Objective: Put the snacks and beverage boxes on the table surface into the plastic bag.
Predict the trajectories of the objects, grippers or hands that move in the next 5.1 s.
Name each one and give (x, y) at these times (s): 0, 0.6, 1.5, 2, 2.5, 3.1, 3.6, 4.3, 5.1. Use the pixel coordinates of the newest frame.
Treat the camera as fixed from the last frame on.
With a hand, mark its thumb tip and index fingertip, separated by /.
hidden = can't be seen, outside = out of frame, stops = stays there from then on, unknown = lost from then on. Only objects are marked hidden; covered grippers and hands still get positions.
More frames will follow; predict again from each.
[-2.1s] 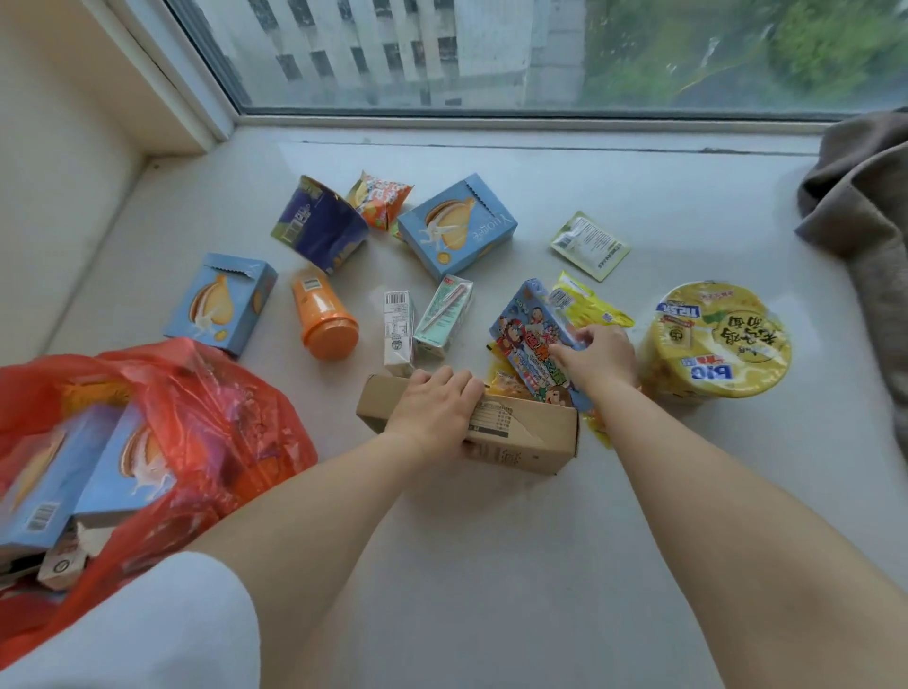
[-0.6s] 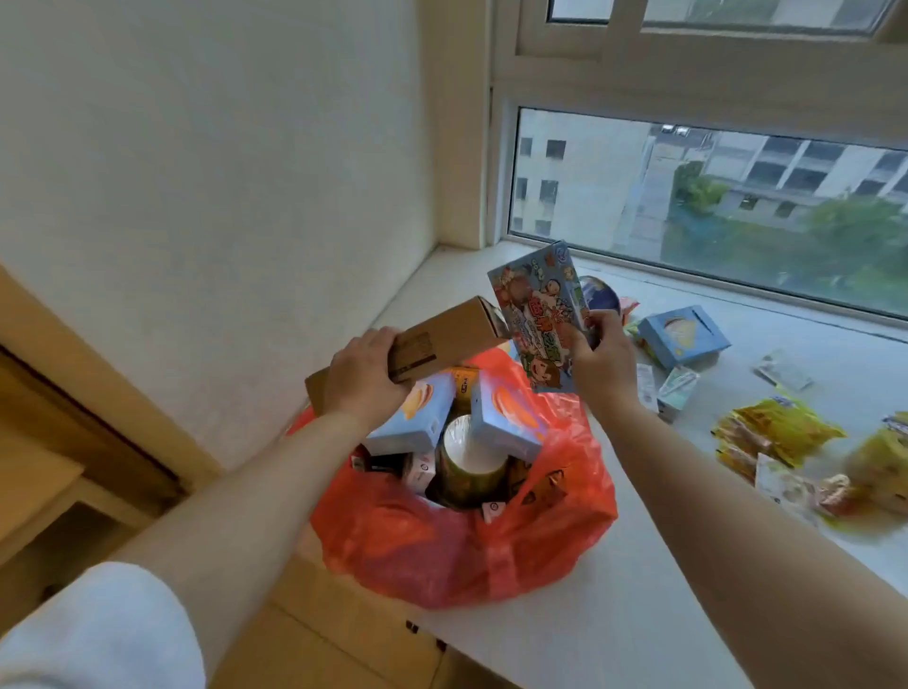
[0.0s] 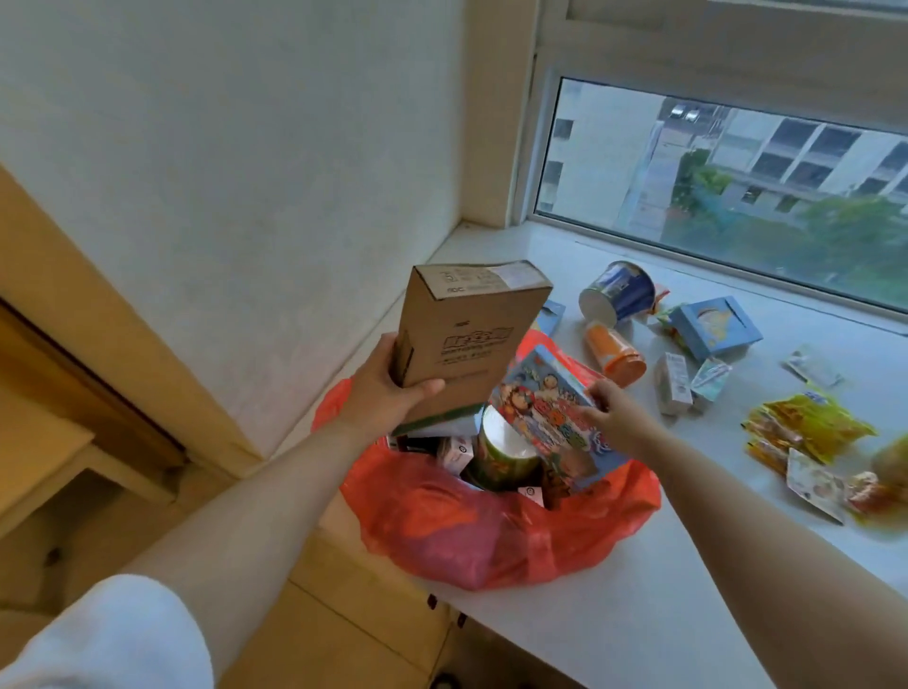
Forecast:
brown cardboard box: (463, 345) (475, 366) (426, 356) (488, 359) (510, 431) (482, 484) (493, 496) (497, 509) (442, 491)
blue cartoon snack box: (556, 419) (563, 450) (537, 467) (516, 474) stops
red plastic bag: (482, 490) (482, 490) (482, 490) (488, 494) (487, 483) (486, 469) (490, 468) (485, 475) (448, 443)
left hand: (443, 382)/(420, 347) (446, 400)/(434, 359) (429, 386)/(398, 369) (456, 379)/(441, 323) (485, 431)/(504, 366) (470, 490)/(504, 437) (527, 511)/(522, 454) (515, 501)/(515, 457) (596, 437)/(588, 406)
right hand: (569, 408)/(582, 403) (588, 446)/(587, 426) (521, 519)/(538, 496) (562, 496)/(548, 506) (569, 524)/(571, 531) (573, 493)/(569, 494) (597, 465)/(591, 470) (601, 503)/(601, 501) (642, 475)/(651, 454)

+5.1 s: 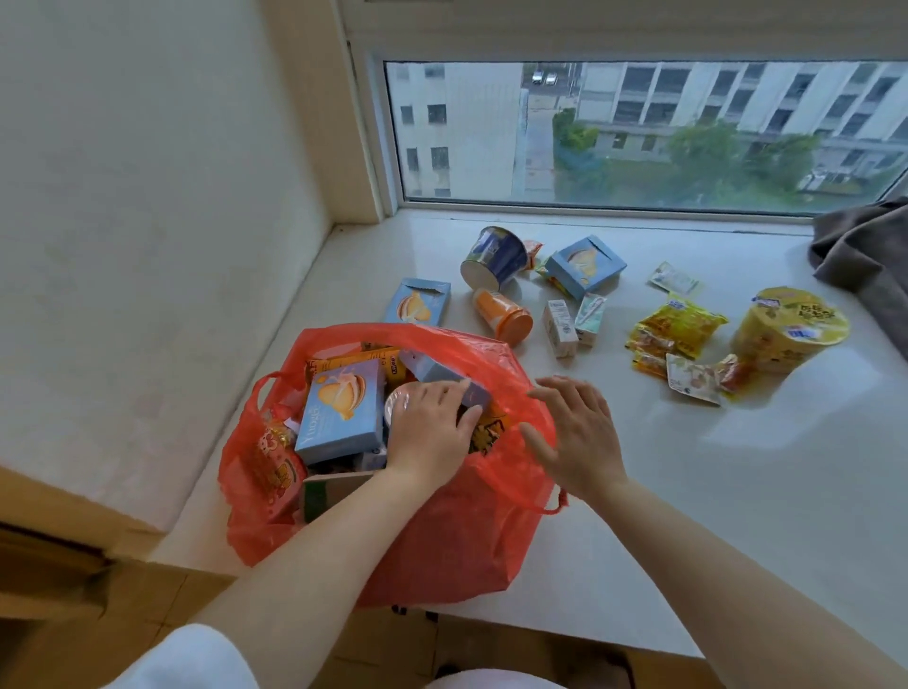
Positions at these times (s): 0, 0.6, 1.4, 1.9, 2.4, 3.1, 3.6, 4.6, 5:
white printed snack packet: (692, 378) (692, 378) (707, 385) (693, 392) (651, 378) (634, 347) (670, 302) (657, 329) (684, 344)
yellow snack bag: (685, 324) (685, 324) (685, 324) (685, 324) (685, 324) (685, 324) (685, 324) (687, 336) (706, 365)
bunch of small orange-yellow snack packets: (732, 372) (732, 372) (736, 374) (730, 396) (672, 334) (668, 317) (711, 258) (702, 275) (738, 277)
pale green sachet: (672, 280) (672, 280) (672, 280) (672, 280) (672, 280) (672, 280) (672, 280) (698, 264) (728, 264)
left hand: (477, 398)/(468, 372) (661, 361)/(638, 335) (713, 378)/(706, 351) (686, 380)/(682, 372) (652, 369)/(635, 357) (651, 342)/(622, 341) (671, 297)/(667, 299) (661, 324)/(648, 326) (693, 342)/(669, 344)
right hand: (524, 421)/(533, 398) (744, 406)/(745, 382) (748, 380)/(728, 356) (734, 402)/(746, 393) (676, 336)/(683, 334) (660, 314)/(668, 323) (705, 257)/(716, 267) (695, 275)/(704, 278) (729, 270)/(734, 274)

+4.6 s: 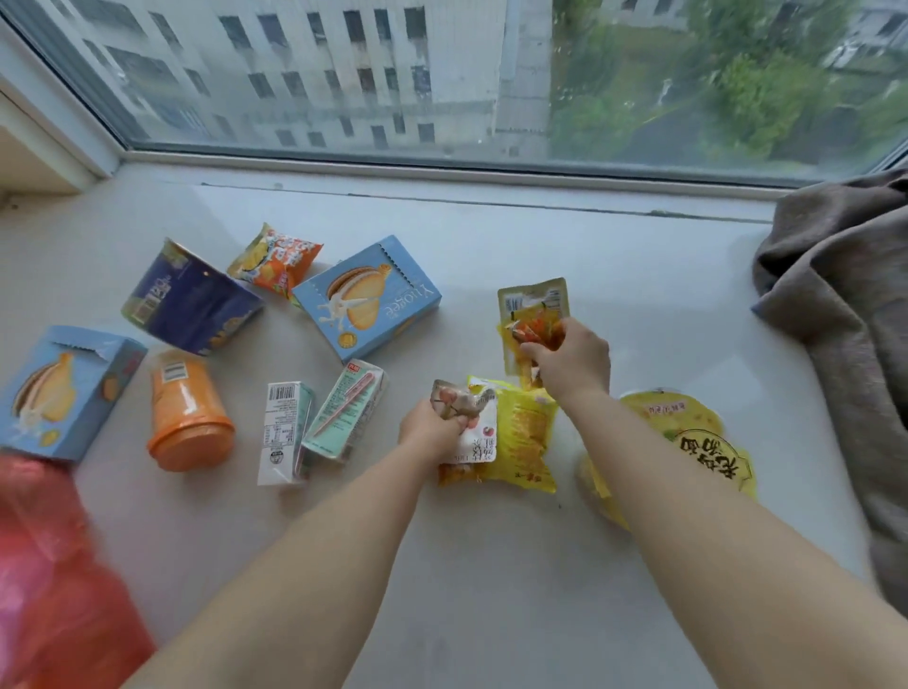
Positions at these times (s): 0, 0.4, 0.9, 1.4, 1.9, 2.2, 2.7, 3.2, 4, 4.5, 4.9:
white printed snack packet: (465, 422) (456, 518) outside outside hidden hidden outside outside outside stops
yellow snack bag: (514, 433) (491, 552) (354, 650) outside hidden hidden outside outside outside stops
bunch of small orange-yellow snack packets: (533, 342) (527, 434) outside outside hidden hidden outside outside outside stops
pale green sachet: (533, 315) (520, 389) (461, 610) outside hidden hidden outside outside hidden hidden hidden
left hand: (468, 419)/(457, 411) (466, 515)/(441, 497) (259, 655)/(242, 640) outside unknown
right hand: (524, 340)/(543, 342) (511, 415)/(538, 403) outside/(568, 531) outside unknown

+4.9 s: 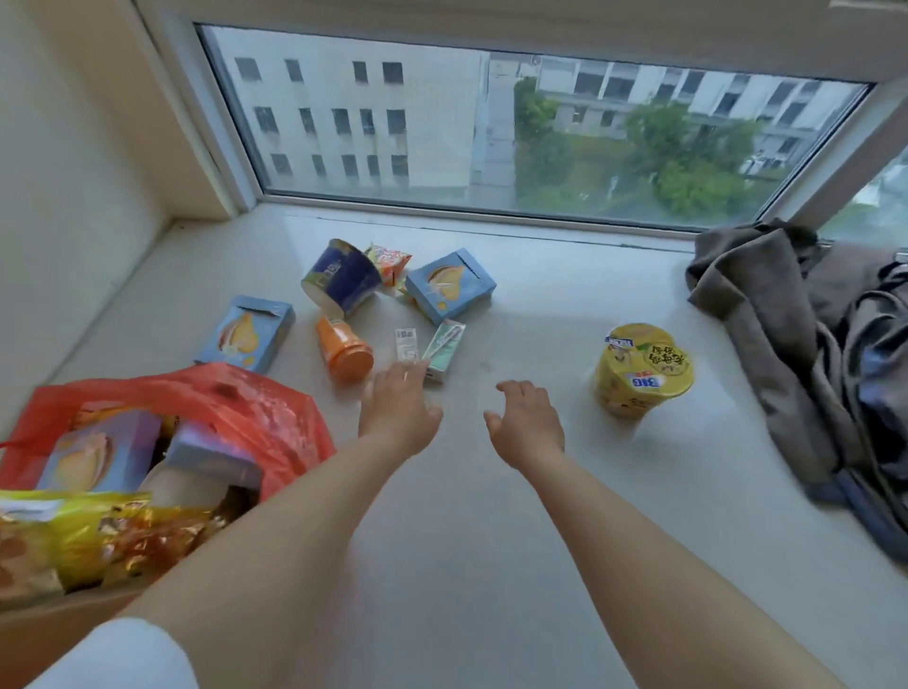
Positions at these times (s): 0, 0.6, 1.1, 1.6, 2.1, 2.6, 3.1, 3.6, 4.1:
white and green drink carton: (407, 351) (407, 351) (414, 352) (404, 303) (391, 259) (396, 272) (394, 272) (404, 277) (424, 301)
white and green drink carton: (443, 349) (443, 349) (449, 348) (443, 306) (417, 251) (445, 287) (429, 287) (425, 304) (458, 330)
orange snack bag: (387, 264) (387, 264) (387, 264) (387, 264) (387, 264) (376, 254) (376, 255) (388, 262) (407, 272)
green snack packet: hidden (412, 268) (412, 268) (412, 268) (412, 268) (412, 268) (413, 273) (413, 292) (433, 295)
light blue biscuit box: (450, 284) (450, 284) (450, 284) (450, 284) (452, 295) (495, 332) (495, 322) stops
left hand: (433, 399)/(421, 356) (420, 369)/(403, 356) (421, 356)/(404, 347) (413, 299)/(400, 292) (392, 245)/(379, 249) (399, 256)/(380, 263) (397, 259)/(381, 262) (411, 280)/(396, 279) (438, 289)/(423, 291)
right hand: (490, 406)/(501, 380) (464, 371)/(474, 361) (431, 343)/(468, 353) (437, 301)/(448, 308) (411, 227)/(418, 257) (440, 272)/(457, 282) (409, 288)/(442, 276) (405, 302)/(435, 303) (432, 327)/(446, 327)

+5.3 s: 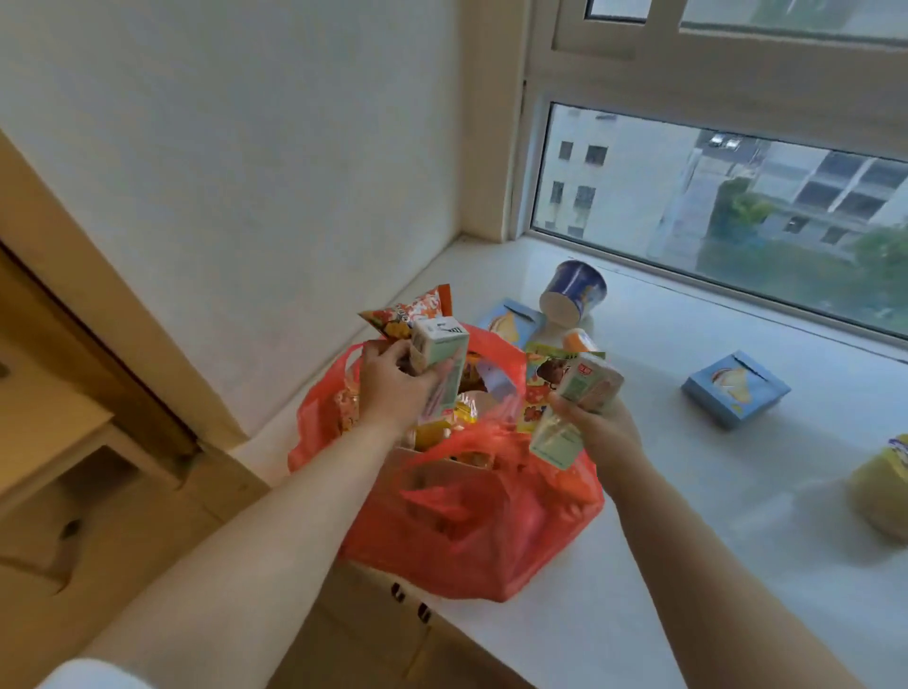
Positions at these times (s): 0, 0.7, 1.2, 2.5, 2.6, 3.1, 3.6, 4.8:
white and green drink carton: (438, 361) (408, 326) (410, 394) (475, 391) (458, 393) (448, 385) (439, 377) (439, 377)
white and green drink carton: (576, 409) (463, 347) (498, 377) (527, 397) stops
orange snack bag: (409, 314) (393, 288) (426, 366) (500, 373) (497, 368) stops
green snack packet: (548, 384) (428, 293) (462, 318) hidden hidden hidden hidden hidden
left hand: (453, 360)/(436, 348) (414, 328)/(399, 312) (394, 386)/(404, 379) (485, 389)/(501, 360) (490, 369)/(502, 351) (539, 357)/(555, 334) (674, 389)/(668, 362) (611, 354)/(579, 334)
right hand: (546, 403)/(563, 389) (452, 363)/(461, 344) (486, 390)/(513, 377) (563, 448)/(564, 403) (552, 438)/(554, 413) (587, 385)/(601, 381) (752, 443)/(768, 432) (714, 397)/(719, 384)

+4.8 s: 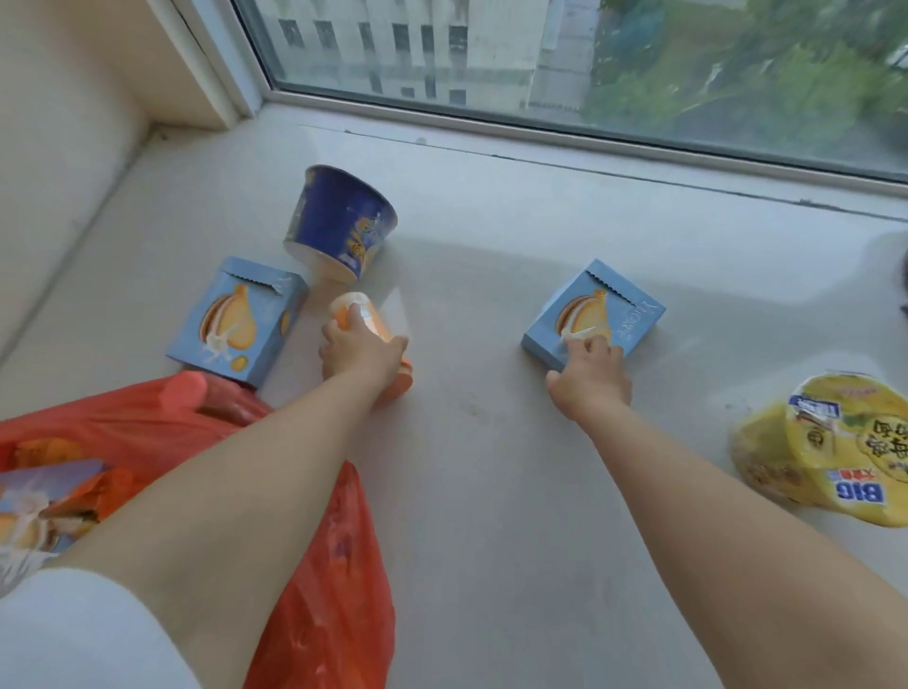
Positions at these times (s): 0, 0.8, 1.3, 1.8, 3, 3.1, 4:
red plastic bag: (184, 533) (184, 533) (184, 533) (184, 533) (184, 533) (184, 533) (219, 556)
orange drink cup: (372, 345) (438, 387) (473, 423) (409, 420) (148, 525) (161, 528) (219, 600)
light blue biscuit box: (593, 320) (522, 404) (557, 460) (546, 445) (278, 574) (274, 583) (311, 593)
left hand: (402, 335)/(351, 306) (463, 411)/(406, 348) (501, 463)/(447, 382) (466, 523)/(349, 391) outside/(0, 560) outside (12, 439)/(26, 396)
right hand: (560, 364)/(570, 332) (503, 436)/(575, 404) (568, 457)/(575, 471) (585, 455)/(579, 466) (152, 658)/(238, 581) (154, 648)/(191, 544) (186, 356)/(223, 346)

